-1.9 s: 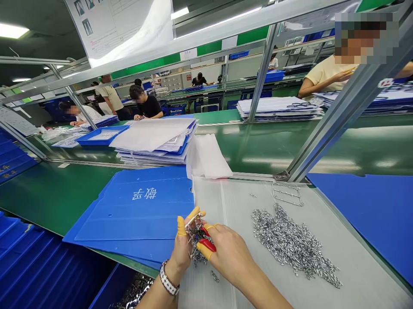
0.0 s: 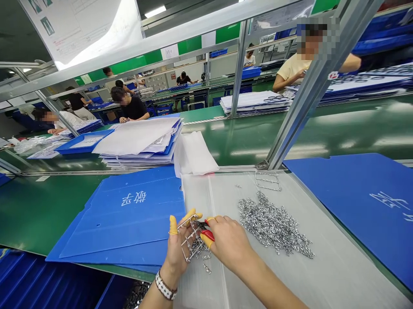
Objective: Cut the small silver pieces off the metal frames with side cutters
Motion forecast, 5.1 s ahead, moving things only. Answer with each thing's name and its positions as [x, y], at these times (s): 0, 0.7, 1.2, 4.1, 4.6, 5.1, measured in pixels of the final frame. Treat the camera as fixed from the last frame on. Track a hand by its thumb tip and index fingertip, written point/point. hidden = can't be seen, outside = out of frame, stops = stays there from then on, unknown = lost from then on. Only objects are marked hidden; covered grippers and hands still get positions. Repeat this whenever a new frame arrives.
blue plastic lid with white characters: [127, 209] [127, 209] [127, 209] [122, 222] [116, 226] [109, 224]
left hand: [173, 215]/[194, 211] [177, 217]/[194, 211] [170, 212]/[192, 208] [152, 245]/[148, 222] [143, 247]/[141, 225] [164, 258]/[162, 238]

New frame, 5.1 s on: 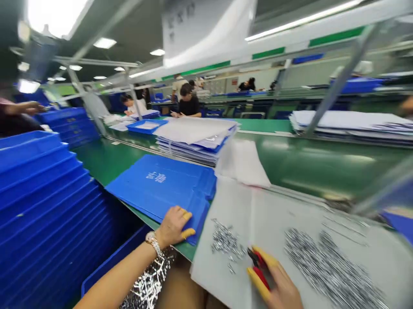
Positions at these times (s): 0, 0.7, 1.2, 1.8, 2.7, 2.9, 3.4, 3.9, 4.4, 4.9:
red-handled side cutters: hidden [249, 253] [268, 259] [288, 264] [245, 237] [244, 234] [246, 230] [310, 269] [246, 242] [252, 251]
blue plastic lid with white characters: [157, 187] [152, 180] stops
small silver piece: hidden hidden hidden hidden [231, 227] [233, 224] [238, 222] hidden hidden hidden
left hand: [195, 234]/[195, 218] [234, 249]/[237, 247] [247, 265]/[244, 255] [233, 252]/[242, 256] [232, 226]/[227, 224] [234, 224]/[229, 221] [239, 222]/[232, 216] [270, 244]/[274, 239] [230, 225]/[236, 228] [234, 225]/[236, 232]

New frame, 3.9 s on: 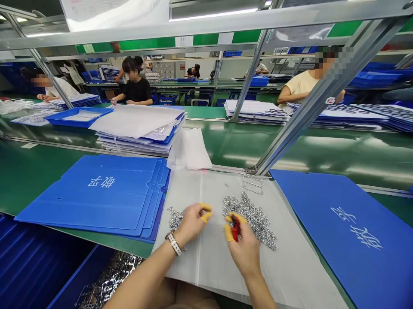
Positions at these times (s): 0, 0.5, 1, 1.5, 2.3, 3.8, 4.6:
red-handled side cutters: [235, 227] [197, 222] [201, 227] [204, 228] [213, 211] [196, 214] [202, 225]
small silver piece: hidden hidden hidden hidden [187, 200] [187, 212] [189, 212]
left hand: [212, 218]/[215, 213] [184, 213]/[189, 213] [187, 212]/[189, 217] [193, 216]/[191, 218] [186, 199]/[185, 199] [188, 214]/[187, 211] [189, 214]/[187, 215]
right hand: [230, 226]/[233, 214] [200, 225]/[196, 218] [208, 231]/[196, 219] [211, 230]/[199, 221] [204, 213]/[203, 203] [186, 213]/[190, 204] [198, 223]/[194, 213]

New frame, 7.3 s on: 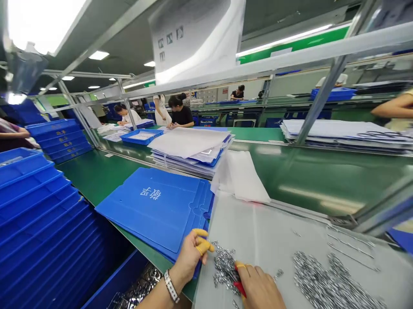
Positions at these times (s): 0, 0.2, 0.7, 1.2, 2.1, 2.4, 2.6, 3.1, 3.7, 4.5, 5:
red-handled side cutters: hidden [236, 277] [244, 280] [249, 291] [263, 269] [280, 279] [307, 299] outside outside [269, 280] [280, 288]
small silver piece: hidden hidden [232, 258] [237, 259] [245, 263] [263, 272] [288, 280] hidden hidden hidden hidden
left hand: [211, 239]/[207, 235] [212, 242]/[210, 238] [229, 251]/[226, 251] [247, 264]/[242, 263] [249, 263]/[241, 258] [267, 270]/[263, 268] [287, 288]/[290, 284] [274, 295]/[277, 295] [272, 296]/[277, 306] [261, 273]/[255, 269] [256, 271]/[251, 269]

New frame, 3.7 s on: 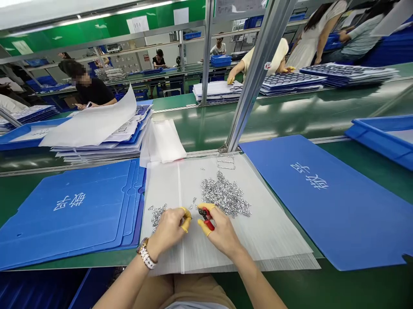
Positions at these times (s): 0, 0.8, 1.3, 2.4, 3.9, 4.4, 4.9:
red-handled side cutters: [207, 219] [181, 211] [187, 212] [186, 220] [171, 240] [167, 254] [181, 250]
left hand: [185, 219]/[189, 223] [172, 212]/[172, 210] [172, 212]/[171, 212] [168, 219]/[172, 218] [156, 215]/[161, 211] [160, 228]/[165, 226] [166, 234]/[168, 233]
right hand: [204, 220]/[198, 209] [173, 213]/[175, 205] [183, 213]/[179, 206] [187, 222]/[182, 218] [178, 239]/[171, 233] [178, 246]/[166, 241] [190, 245]/[176, 240]

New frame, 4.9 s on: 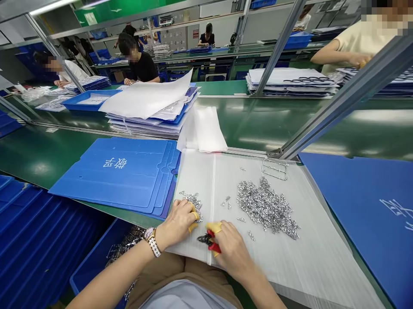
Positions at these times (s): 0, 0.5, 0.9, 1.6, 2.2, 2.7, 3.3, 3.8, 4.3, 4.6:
red-handled side cutters: [210, 241] [219, 236] [227, 228] [216, 207] [216, 203] [211, 195] [227, 205] [240, 212] [253, 214] [207, 214]
small silver piece: hidden hidden hidden [208, 211] [205, 205] [202, 197] [216, 206] [230, 208] [241, 209] hidden
left hand: [196, 221]/[198, 220] [199, 220]/[200, 223] [196, 212]/[204, 210] [208, 212]/[206, 209] [207, 205]/[202, 202] [203, 196]/[199, 196] [218, 206]/[215, 205] [233, 209]/[228, 209] [232, 208]/[235, 204] [192, 197]/[197, 196]
right hand: [220, 241]/[206, 230] [229, 241]/[217, 228] [232, 233]/[222, 220] [214, 213]/[210, 198] [207, 206]/[209, 191] [204, 199]/[204, 183] [217, 208]/[219, 190] [231, 211]/[234, 193] [245, 213]/[248, 198] [212, 217]/[204, 208]

